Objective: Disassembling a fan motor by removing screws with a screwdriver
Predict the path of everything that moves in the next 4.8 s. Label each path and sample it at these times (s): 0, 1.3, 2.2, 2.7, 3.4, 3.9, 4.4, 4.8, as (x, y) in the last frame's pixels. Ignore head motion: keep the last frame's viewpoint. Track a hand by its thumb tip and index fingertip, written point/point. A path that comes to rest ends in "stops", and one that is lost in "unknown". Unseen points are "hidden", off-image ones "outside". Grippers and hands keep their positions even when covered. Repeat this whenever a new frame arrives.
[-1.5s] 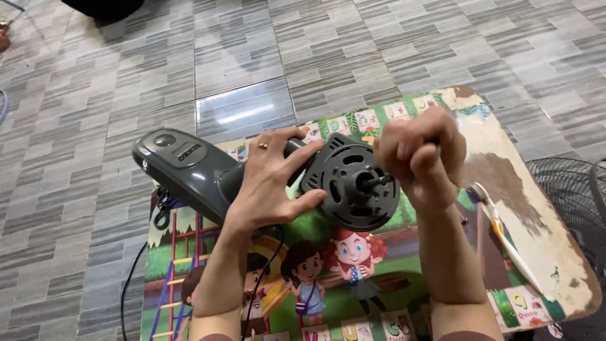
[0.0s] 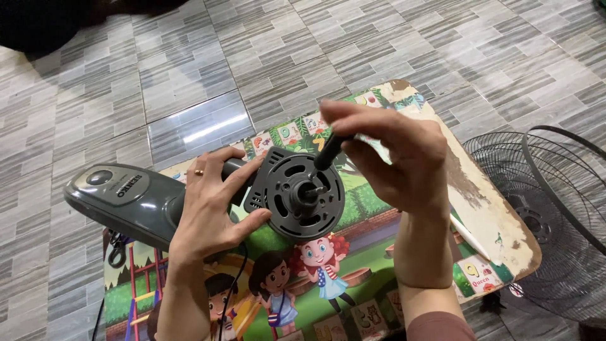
black-handled screwdriver: (329, 150) (334, 141) (331, 147) (332, 150) (329, 150) (328, 152) (331, 146) (340, 135)
gray Senko fan body with motor: (213, 197) (208, 206) (207, 207) (206, 206) (207, 208) (205, 208) (213, 201) (215, 197)
small metal screw: (312, 175) (303, 181) (298, 184) (300, 183) (299, 184) (296, 185) (309, 177) (317, 175)
right hand: (339, 146)/(339, 130) (348, 113)/(349, 91) (335, 134)/(346, 108) (350, 150)/(354, 108) (332, 137)/(340, 109) (336, 147)/(351, 97) (334, 156)/(330, 108) (327, 137)/(336, 89)

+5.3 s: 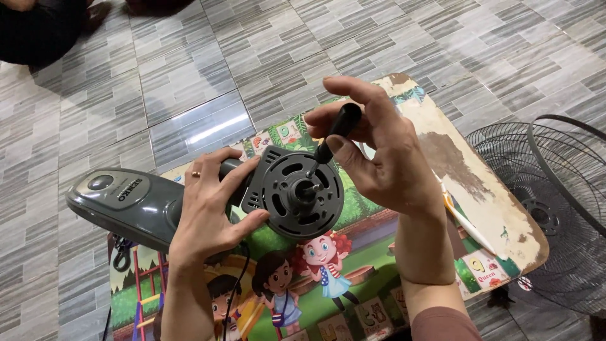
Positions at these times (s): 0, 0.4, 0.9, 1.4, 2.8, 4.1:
black-handled screwdriver: (333, 138) (334, 141) (328, 140) (321, 145) (326, 143) (328, 160)
right hand: (328, 143)/(332, 85) (333, 142)/(339, 99) (330, 137)/(330, 95) (337, 152)/(317, 122) (340, 148)/(317, 111) (317, 179)/(302, 173)

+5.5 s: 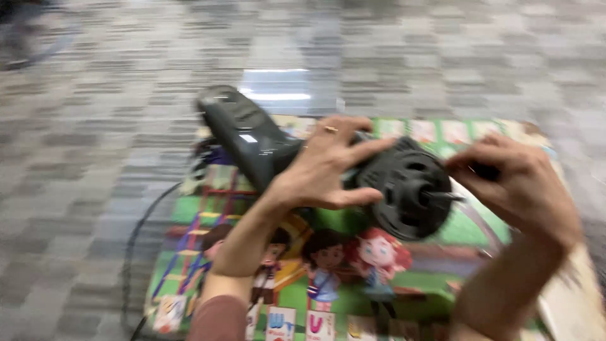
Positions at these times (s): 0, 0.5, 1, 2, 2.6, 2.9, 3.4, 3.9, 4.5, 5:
black-handled screwdriver: (485, 171) (553, 236) (532, 237) (462, 205) (466, 210) (463, 208) (496, 212) (478, 210) (449, 208) (468, 212)
left hand: (377, 194)/(391, 139) (389, 197)/(404, 142) (393, 201)/(406, 143) (361, 193)/(393, 142) (356, 197)/(393, 146) (365, 203)/(391, 148) (380, 219)/(391, 152) (393, 226)/(384, 160) (401, 232)/(385, 158) (402, 229)/(391, 157)
right hand: (458, 174)/(449, 162) (532, 240)/(529, 229) (518, 239)/(516, 236) (430, 227)/(437, 190) (434, 231)/(437, 196) (432, 235)/(436, 195) (458, 260)/(475, 207) (427, 290)/(448, 167) (381, 239)/(434, 166) (424, 277)/(448, 168)

